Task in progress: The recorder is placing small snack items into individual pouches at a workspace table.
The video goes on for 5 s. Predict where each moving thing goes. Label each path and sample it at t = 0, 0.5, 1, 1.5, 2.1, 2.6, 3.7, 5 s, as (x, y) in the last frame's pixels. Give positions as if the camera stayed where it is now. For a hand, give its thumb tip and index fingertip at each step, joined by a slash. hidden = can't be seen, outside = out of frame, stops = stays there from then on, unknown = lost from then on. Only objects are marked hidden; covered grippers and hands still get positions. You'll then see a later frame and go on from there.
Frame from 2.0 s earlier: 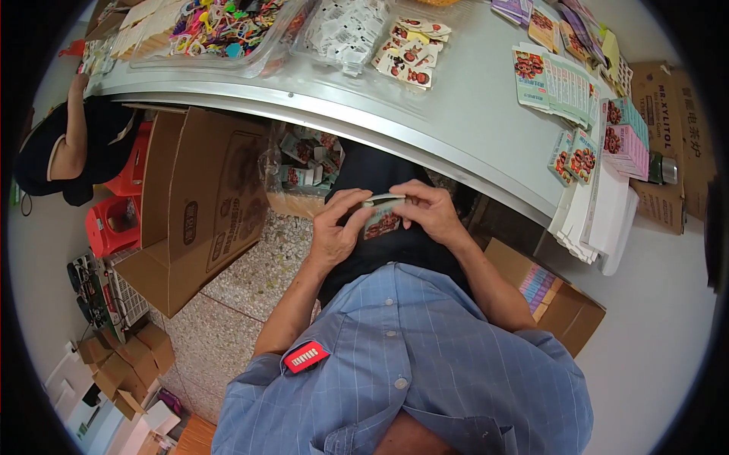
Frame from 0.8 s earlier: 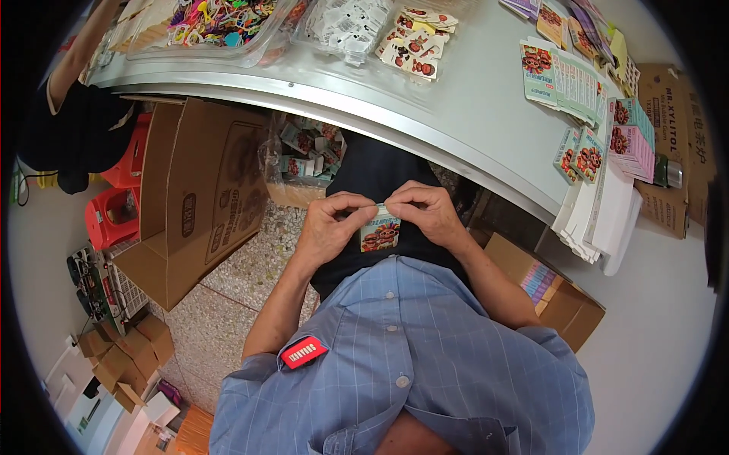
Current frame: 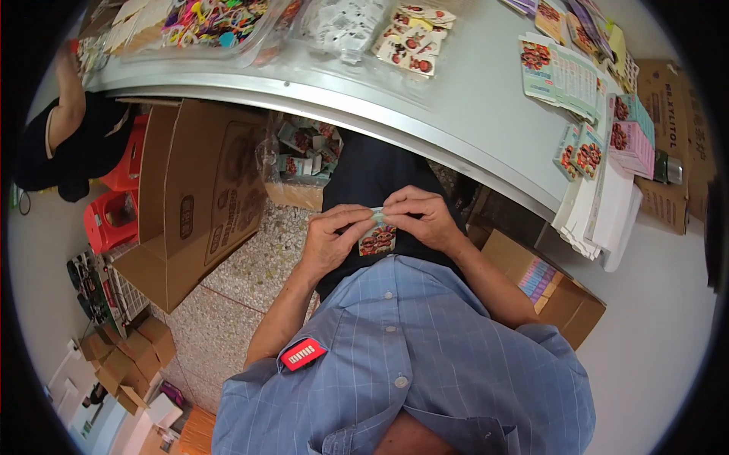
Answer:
mint green cartoon snack box: (377, 233) (445, 178) (585, 142) (574, 140) (572, 146) (577, 151) stops
mint green cartoon snack box: (538, 66) (538, 66) (538, 66) (538, 66) (538, 66) (534, 66) (497, 95) (496, 110)
left hand: (368, 225)/(369, 215) (390, 186)/(379, 152) (409, 199)/(407, 183) (403, 195)/(402, 181) (402, 192)/(401, 180) (402, 190)/(401, 179) (410, 211)/(409, 199) (408, 250)/(405, 247)
right hand: (390, 219)/(384, 212) (466, 196)/(482, 150) (589, 147)/(608, 146) (583, 147)/(598, 143) (569, 147)/(585, 135) (521, 66)/(557, 69) (511, 98)/(502, 94) (511, 126)/(505, 124)

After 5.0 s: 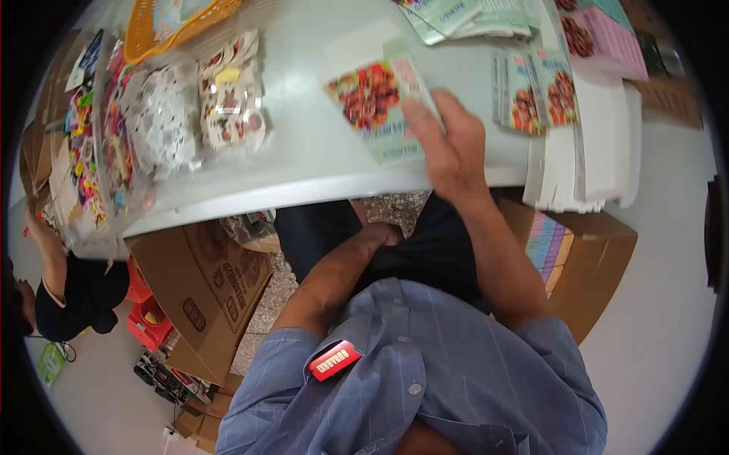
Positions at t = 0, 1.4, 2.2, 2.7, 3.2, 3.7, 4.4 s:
mint green cartoon snack box: (376, 105) (374, 112) (382, 181) (379, 163) (386, 208) (386, 238) (390, 243)
left hand: (401, 246)/(400, 241) (395, 233)/(399, 212) (393, 247)/(418, 143) (365, 173)/(336, 130) (368, 215)/(360, 176) (354, 216)/(356, 204) (371, 222)/(380, 205)
right hand: (405, 116)/(402, 112) (412, 119)/(404, 115) (398, 203)/(372, 193) (401, 166)/(387, 141) (400, 193)/(401, 169) (405, 201)/(398, 195) (402, 218)/(390, 208)

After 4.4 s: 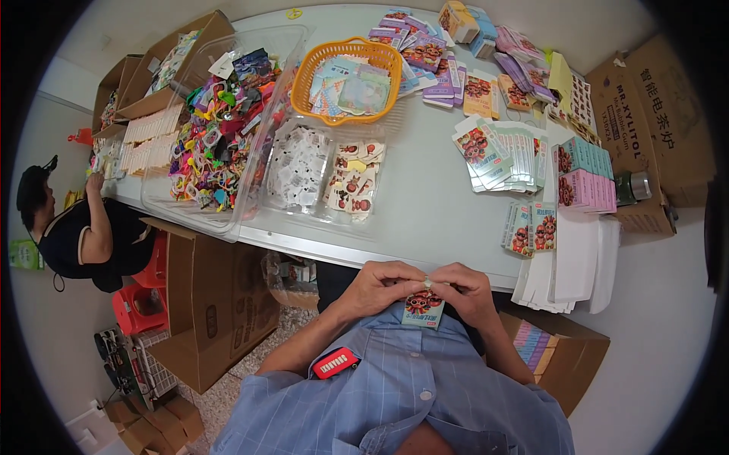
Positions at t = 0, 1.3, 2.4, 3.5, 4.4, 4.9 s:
mint green cartoon snack box: (424, 305) (423, 303) (422, 306) (424, 307) (424, 293) (432, 265)
left hand: (418, 287)/(425, 279) (416, 286)/(423, 279) (410, 291)/(417, 281) (412, 300)/(419, 278) (434, 319)/(456, 258) (434, 289)/(447, 217)
right hand: (437, 290)/(431, 282) (441, 284)/(434, 279) (448, 295)/(441, 284) (452, 287)/(440, 284) (451, 290)/(446, 283) (489, 253)/(474, 232)

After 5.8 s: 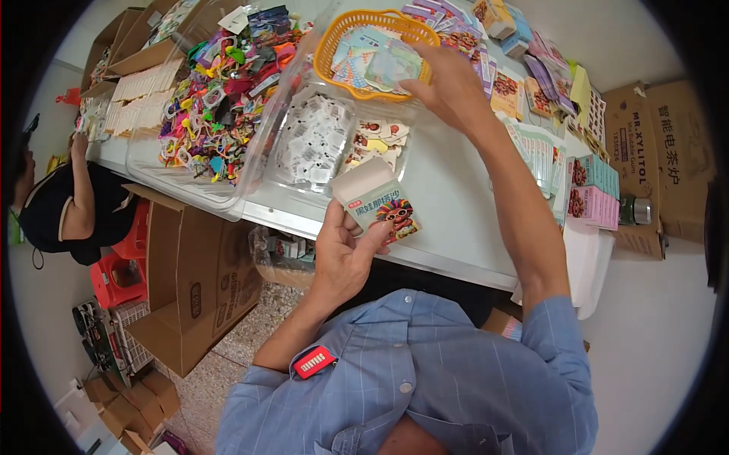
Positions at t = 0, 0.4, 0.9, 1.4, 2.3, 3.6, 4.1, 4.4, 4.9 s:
mint green cartoon snack box: (382, 208) (377, 209) (388, 214) (381, 214) (381, 209) (426, 191) (445, 224) (450, 230) (446, 239)
translucent flat packet: (394, 65) (381, 65) (407, 52) (410, 51) (408, 55) (434, 120) (537, 167) (493, 185) (454, 219)
left hand: (387, 226)/(370, 191) (383, 227)/(364, 190) (392, 229)/(375, 195) (387, 231)/(371, 197) (387, 225)/(370, 195) (421, 206)/(422, 175) (439, 237)/(444, 208) (443, 243)/(448, 214) (434, 248)/(439, 223)
right hand: (411, 81)/(420, 50) (395, 81)/(396, 53) (416, 44)/(414, 41) (426, 35)/(423, 38) (421, 30)/(420, 33) (461, 115)/(455, 116) (537, 174)/(549, 151) (513, 195)/(531, 174) (494, 202)/(489, 194)

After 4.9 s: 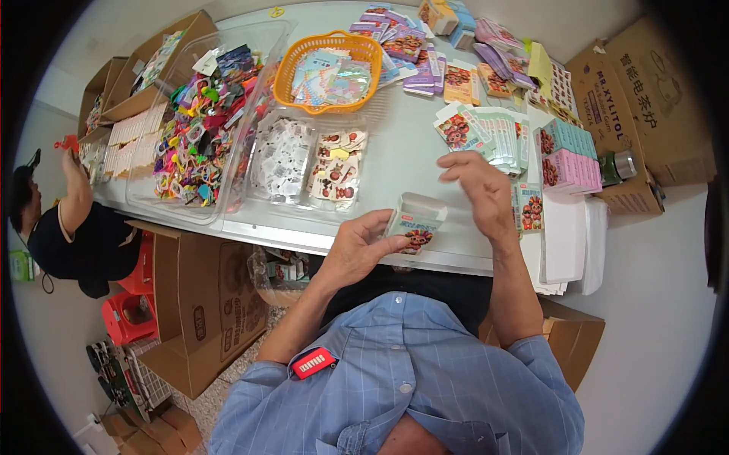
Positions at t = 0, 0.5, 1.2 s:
mint green cartoon snack box: (415, 229) (405, 242) (399, 238)
left hand: (403, 239)/(407, 216) (396, 254)/(396, 234) (388, 250)/(388, 229)
right hand: (448, 181)/(442, 175) (345, 163)/(333, 153) (324, 149)/(324, 145)

